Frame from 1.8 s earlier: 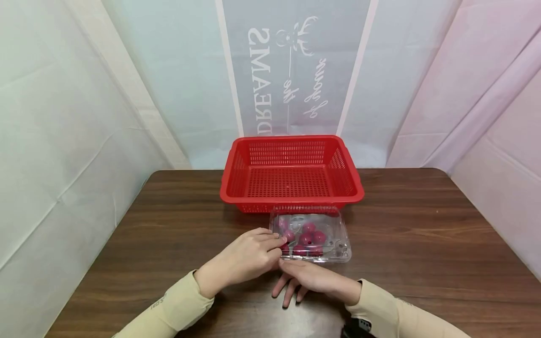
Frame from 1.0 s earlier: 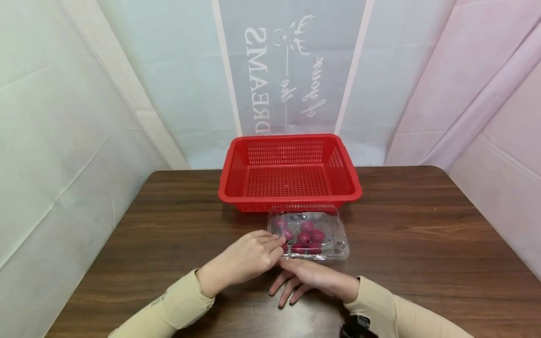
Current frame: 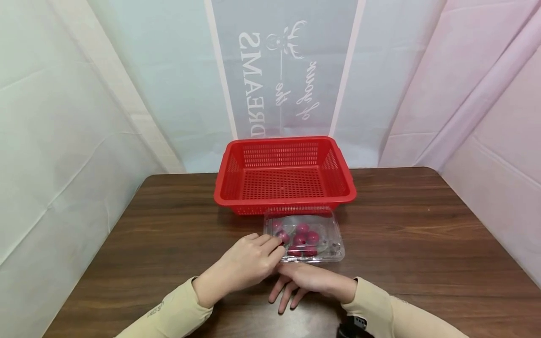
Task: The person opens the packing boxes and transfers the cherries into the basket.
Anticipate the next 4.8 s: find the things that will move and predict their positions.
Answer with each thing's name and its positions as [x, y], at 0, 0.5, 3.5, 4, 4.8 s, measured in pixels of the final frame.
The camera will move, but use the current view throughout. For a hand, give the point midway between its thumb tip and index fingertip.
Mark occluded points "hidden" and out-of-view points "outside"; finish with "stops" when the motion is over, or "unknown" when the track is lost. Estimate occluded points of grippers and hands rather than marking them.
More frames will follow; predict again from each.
left hand: [280, 256] [300, 254] [348, 255] stops
right hand: [272, 275] [298, 297] [344, 257] unknown

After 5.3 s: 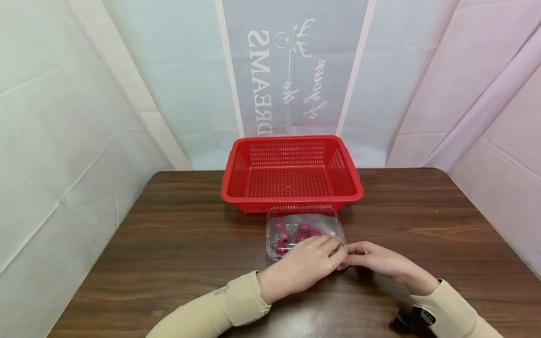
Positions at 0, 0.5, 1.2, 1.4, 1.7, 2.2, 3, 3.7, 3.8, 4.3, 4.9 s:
clear plastic clamshell box: [305, 234] [306, 235] [313, 237] [315, 240] [318, 243] [320, 245] [321, 249] [322, 251] [322, 251] [320, 253] [314, 253]
left hand: [348, 259] [333, 252] [326, 244] [325, 237] [324, 231] [322, 225] [315, 222] [304, 219] [303, 218] [287, 220] [267, 227]
right hand: [345, 264] [345, 261] [355, 260] [358, 259] [362, 258] [368, 255] [370, 247] [372, 241] [372, 241] [372, 239] [367, 234]

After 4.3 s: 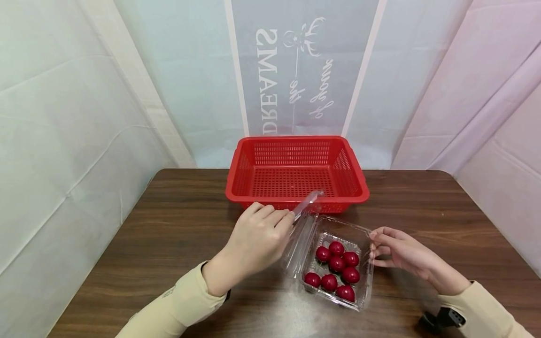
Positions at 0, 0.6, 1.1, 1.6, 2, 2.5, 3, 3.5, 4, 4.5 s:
clear plastic clamshell box: [325, 254] [320, 255] [315, 255] [312, 254] [309, 256] [307, 255] [306, 253] [306, 251] stops
left hand: [293, 220] [273, 227] [258, 235] [250, 242] [244, 247] stops
right hand: [377, 241] [373, 236] [369, 232] [367, 232] [364, 230] [360, 226] [360, 225] [360, 225] [358, 223] [356, 219]

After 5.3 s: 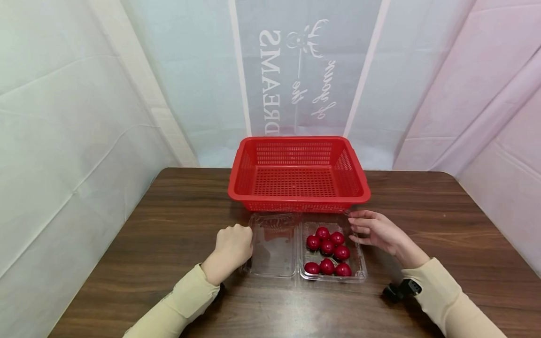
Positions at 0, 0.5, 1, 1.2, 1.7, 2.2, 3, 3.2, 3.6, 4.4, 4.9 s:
left hand: [248, 246] [249, 246] [249, 247] [249, 241] [278, 224] [297, 231] [304, 235] stops
right hand: [357, 220] [356, 221] [356, 221] [357, 220] [366, 216] [366, 216] [352, 220] [343, 221] [333, 231] [327, 243] [324, 243]

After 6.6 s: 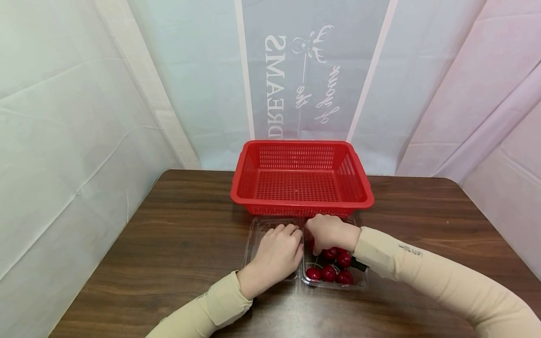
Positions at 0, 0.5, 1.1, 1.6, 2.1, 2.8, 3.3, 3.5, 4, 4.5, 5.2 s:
dark red cherry: [311, 245] [311, 245] [314, 240] [319, 231] [320, 213] [315, 186] [308, 179] [305, 177] [296, 173] [287, 167] [274, 167]
left hand: [303, 245] [303, 246] [304, 245] [305, 245] [305, 247] [306, 250] [305, 256] [305, 257] stops
right hand: [318, 250] [319, 250] [322, 245] [323, 235] [323, 217] [319, 189] [311, 181] [308, 179] [298, 174] [289, 169] [278, 168]

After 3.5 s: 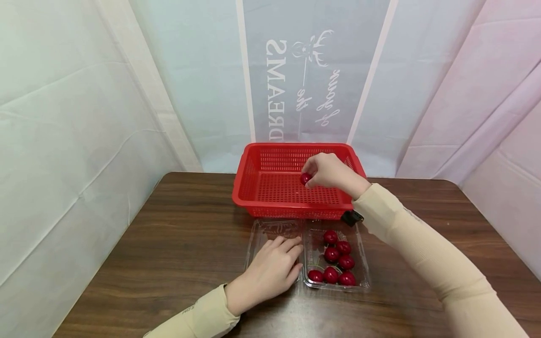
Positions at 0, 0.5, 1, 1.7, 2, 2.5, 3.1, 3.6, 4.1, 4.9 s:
dark red cherry: [306, 178] [297, 174] [288, 169] [275, 169] [271, 169] [267, 172] [265, 175] [262, 178] [261, 183] [261, 189]
right hand: [309, 181] [299, 176] [290, 171] [278, 170] [275, 169] [270, 172] [268, 176] [265, 179] [263, 183] [264, 189]

